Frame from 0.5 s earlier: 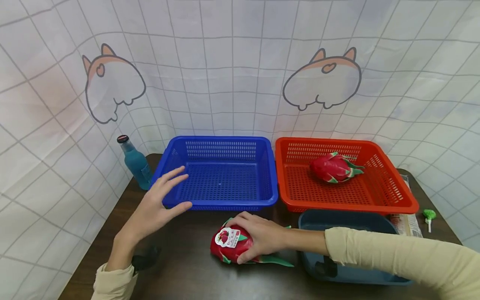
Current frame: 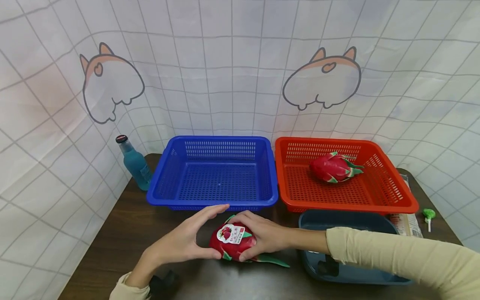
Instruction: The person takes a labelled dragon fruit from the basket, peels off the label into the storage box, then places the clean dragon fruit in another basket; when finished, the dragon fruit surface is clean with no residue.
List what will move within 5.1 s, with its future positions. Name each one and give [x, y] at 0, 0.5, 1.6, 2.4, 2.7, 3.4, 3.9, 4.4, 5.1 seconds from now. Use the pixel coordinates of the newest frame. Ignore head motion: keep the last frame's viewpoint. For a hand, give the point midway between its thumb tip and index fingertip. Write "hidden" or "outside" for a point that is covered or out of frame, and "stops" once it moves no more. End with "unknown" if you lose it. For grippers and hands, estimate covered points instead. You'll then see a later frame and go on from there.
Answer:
left hand: [224, 226] [231, 227] [232, 234] stops
right hand: [233, 237] [235, 237] [229, 231] [222, 228] [221, 227] [222, 227] [219, 224] [218, 223] [222, 220]

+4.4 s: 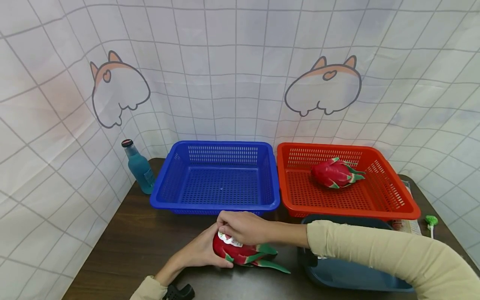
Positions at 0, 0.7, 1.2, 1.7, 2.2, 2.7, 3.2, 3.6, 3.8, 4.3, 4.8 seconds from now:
white and red fruit label sticker: [230, 240] [233, 237] [254, 229] [339, 251] [355, 264] [352, 263] stops
right hand: [221, 227] [225, 224] [247, 219] [323, 239] [342, 256] [338, 259] [336, 258] [336, 248] [344, 237] [381, 194] [395, 191]

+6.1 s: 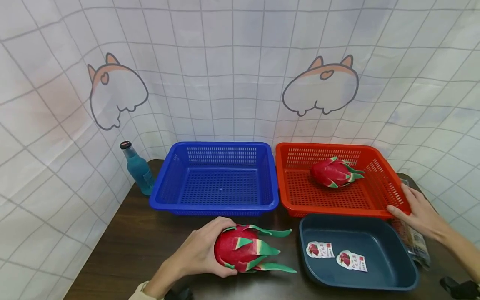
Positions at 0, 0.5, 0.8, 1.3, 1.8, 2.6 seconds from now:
red dragon fruit with long green tips: [239, 248] [255, 223] [280, 201] [326, 177] [330, 177] [327, 194]
left hand: [238, 244] [253, 218] [277, 197] [318, 174] [319, 183] [314, 197]

